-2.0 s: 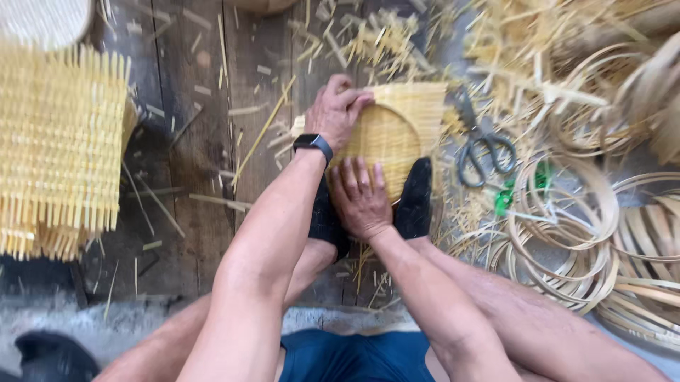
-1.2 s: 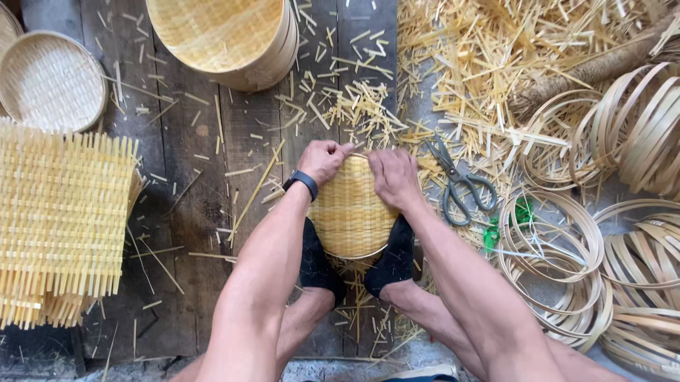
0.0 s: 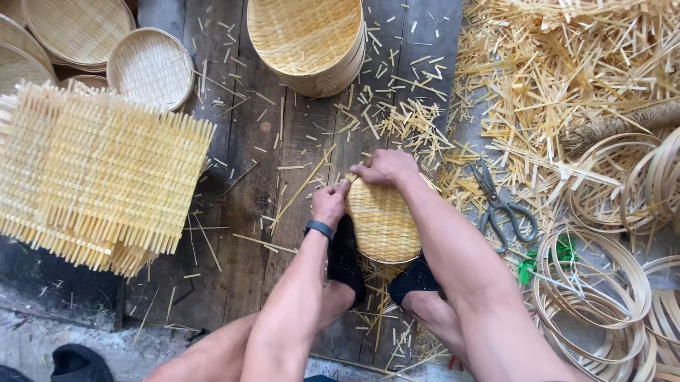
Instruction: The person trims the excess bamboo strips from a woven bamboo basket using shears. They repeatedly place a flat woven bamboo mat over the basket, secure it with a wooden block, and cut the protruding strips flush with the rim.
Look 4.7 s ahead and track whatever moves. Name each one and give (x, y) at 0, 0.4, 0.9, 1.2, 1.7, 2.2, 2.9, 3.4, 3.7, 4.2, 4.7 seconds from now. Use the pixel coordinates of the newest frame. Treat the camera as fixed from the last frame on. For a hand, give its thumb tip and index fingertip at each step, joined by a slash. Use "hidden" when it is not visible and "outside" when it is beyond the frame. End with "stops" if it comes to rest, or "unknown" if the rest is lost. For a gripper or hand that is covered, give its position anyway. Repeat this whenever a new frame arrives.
round woven bamboo basket: (389, 218) (394, 223) (370, 226) (371, 223) (382, 223) (388, 222) (389, 233) (386, 228) (384, 230) (393, 230) (404, 218)
round wooden block with handle: hidden hidden (369, 224) (373, 220) (384, 221) (389, 220) (394, 231) (389, 227) (385, 230) (395, 229) (408, 217)
metal shears: (499, 207) (499, 207) (479, 217) (477, 229) (443, 224) (440, 212) (439, 210) (440, 210) (434, 212) (450, 213) (460, 207)
left hand: (347, 183)/(345, 196) (406, 201)/(394, 168) (339, 255)/(350, 235) (399, 239)/(363, 191) (404, 243)/(381, 191) (405, 249)/(395, 197) (385, 266)/(415, 220) (412, 247)/(406, 205) (399, 255)/(409, 214) (406, 257)/(429, 221) (426, 235)/(405, 181)
right hand: (350, 172)/(367, 175) (506, 207)/(515, 199) (476, 245)/(504, 226) (470, 257)/(475, 255) (446, 243)/(463, 225) (458, 223)/(477, 221) (461, 229)/(477, 218) (467, 216)/(474, 215) (461, 221)/(475, 211) (482, 222)/(483, 212) (481, 216)/(488, 210)

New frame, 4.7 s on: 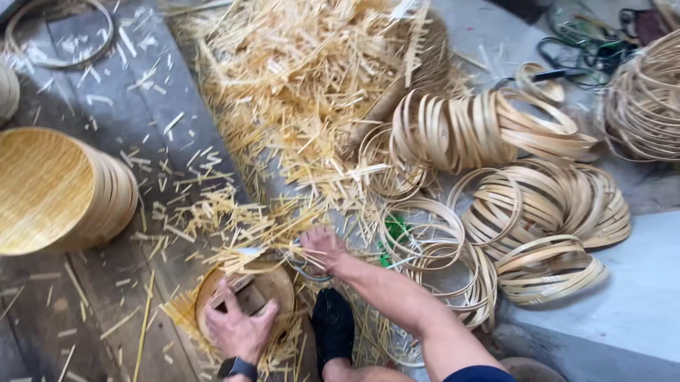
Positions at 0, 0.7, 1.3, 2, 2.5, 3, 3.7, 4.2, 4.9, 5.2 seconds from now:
round woven bamboo basket: (244, 306) (246, 300) (239, 306) (241, 320) (243, 324) (224, 321) (227, 329) (250, 321) (245, 320) (243, 324)
round wooden block with handle: (248, 301) (250, 302) (207, 310) (143, 349) (144, 356) (127, 339) (103, 344) (103, 344) (128, 346) (122, 365)
metal shears: (292, 255) (287, 256) (301, 255) (305, 264) (291, 254) (347, 277) (320, 250) (317, 242) stops
left hand: (272, 304)/(217, 278) (266, 328)/(256, 268) (269, 316)/(248, 276) (259, 340)/(261, 301) (263, 347)/(273, 316) (256, 312)/(225, 294) (280, 215)/(240, 200) (252, 272)/(250, 270) (199, 291)/(200, 291) (209, 326)/(199, 331)
right hand: (311, 250)/(312, 241) (321, 256)/(319, 242) (311, 254)/(317, 244) (307, 260)/(309, 248) (305, 255)/(314, 251) (359, 282)/(367, 271) (326, 265)/(336, 247) (282, 290)/(286, 285) (286, 301)/(293, 290) (285, 304)/(286, 290)

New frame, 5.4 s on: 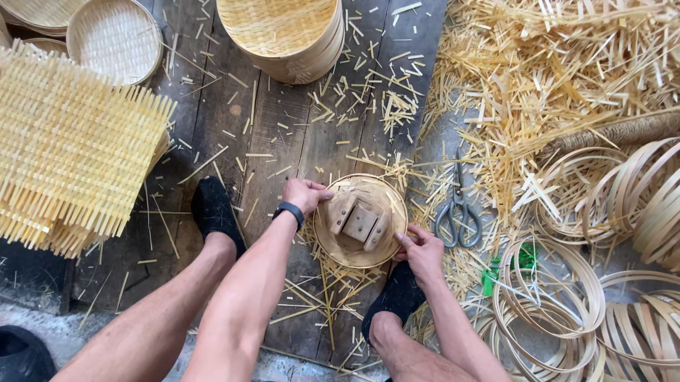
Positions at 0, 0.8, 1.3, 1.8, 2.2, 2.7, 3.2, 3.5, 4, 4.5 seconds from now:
round woven bamboo basket: (360, 221) (364, 211) (399, 204) (417, 221) (417, 222) (347, 207) (360, 177) (330, 33) outside outside
round wooden block with handle: (359, 221) (374, 235) hidden hidden (437, 376) (489, 255) (473, 246) (467, 252) (501, 248) outside
left hand: (329, 193)/(321, 190) (331, 220)/(333, 217) (381, 216)/(380, 194) (399, 222)/(405, 200) (385, 223)/(393, 204) (326, 173)/(315, 163) (351, 227)/(364, 212) (310, 103)/(330, 93) (316, 64)/(331, 54) (402, 191)/(400, 183)
right hand: (399, 234)/(406, 223) (405, 230)/(411, 227) (412, 216)/(393, 206) (434, 227)/(410, 217) (441, 236)/(413, 229) (461, 235)/(505, 231) (453, 231)/(497, 219) (454, 235)/(499, 223) (461, 240)/(507, 231) (491, 234)/(453, 217)

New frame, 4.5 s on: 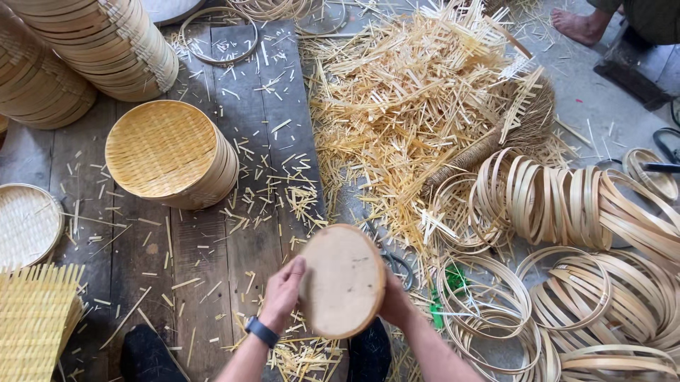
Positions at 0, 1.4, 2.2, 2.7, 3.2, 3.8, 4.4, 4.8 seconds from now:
square woven bamboo mat: (32, 324) (266, 296) (285, 282) (288, 270) stops
thin bamboo hoop: hidden hidden (476, 299) (473, 287) (536, 254) outside (325, 325) (306, 315)
left hand: (299, 262)/(298, 256) (281, 354)/(295, 326) (241, 300)/(232, 295) (211, 290)/(162, 281) (321, 286)/(312, 268) (308, 283)/(338, 309) (241, 257)/(275, 266) (233, 254)/(230, 286)
right hand: (382, 259)/(353, 261) (333, 275)/(331, 275) (334, 281)/(343, 267) (463, 307)/(467, 302) (514, 290)/(518, 280) (333, 330)/(343, 313) (350, 250)/(346, 253) (363, 238)/(364, 269)

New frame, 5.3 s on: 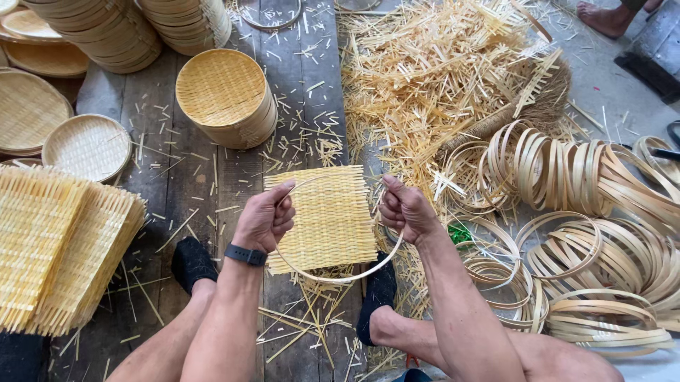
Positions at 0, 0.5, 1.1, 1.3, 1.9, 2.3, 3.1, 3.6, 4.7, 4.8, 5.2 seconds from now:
square woven bamboo mat: (321, 219) (321, 219) (321, 219) (321, 219) (321, 219) (321, 219) (334, 209) (322, 212) (311, 235) (313, 239) (324, 229)
thin bamboo hoop: (338, 226) (322, 210) (308, 213) (311, 215) (325, 220) (323, 222) (328, 222) (322, 221) (311, 235) (314, 238) (327, 226)
left hand: (287, 179)/(283, 200) (284, 208)/(279, 199) (272, 223)/(263, 220) (272, 229)/(264, 227) (286, 230)/(279, 227) (283, 230)/(276, 229) (320, 187)/(319, 180) (312, 187)/(310, 187) (309, 193)/(296, 201) (308, 197)/(296, 201) (283, 212)/(279, 220)
right hand: (389, 174)/(396, 200) (363, 201)/(365, 198) (353, 200)/(354, 195) (351, 209)/(353, 204) (363, 217)/(366, 213) (359, 212)/(364, 206) (297, 260)/(298, 228) (297, 265)/(296, 228) (325, 197)/(326, 205) (321, 195)/(320, 194) (290, 186)/(303, 193)

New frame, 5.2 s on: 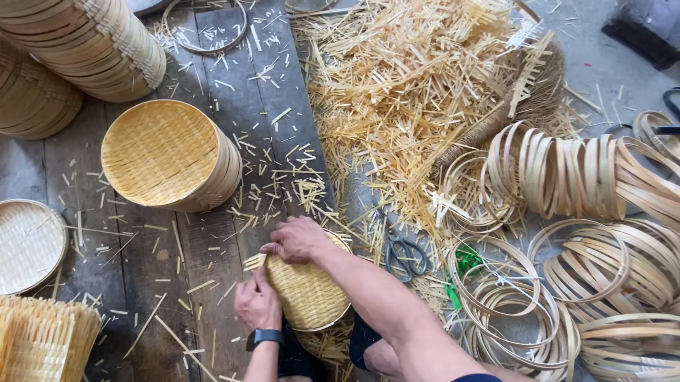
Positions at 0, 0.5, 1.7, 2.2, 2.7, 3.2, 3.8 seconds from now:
round wooden block with handle: hidden hidden (274, 289) (289, 287) (294, 294) (287, 291) (293, 298)
metal shears: (397, 247) (397, 247) (381, 273) (340, 259) (347, 258) (347, 250) (339, 255)
square woven bamboo mat: (306, 284) (313, 281) (281, 294) (292, 291) (296, 299) (285, 292) (290, 299)
thin bamboo hoop: (307, 283) (313, 282) (275, 298) (289, 290) (293, 296) (285, 294) (291, 298)
left hand: (258, 270)/(257, 275) (267, 261)/(256, 268) (298, 284)/(243, 269) (306, 309)/(282, 260) (301, 325)/(301, 268) (315, 313)/(273, 264) (300, 319)/(286, 267)
right hand: (255, 251)/(274, 247) (274, 243)/(277, 234) (376, 302)/(386, 285) (357, 274)/(367, 253) (358, 258)/(372, 258) (361, 256)/(370, 251) (352, 262)/(364, 249)

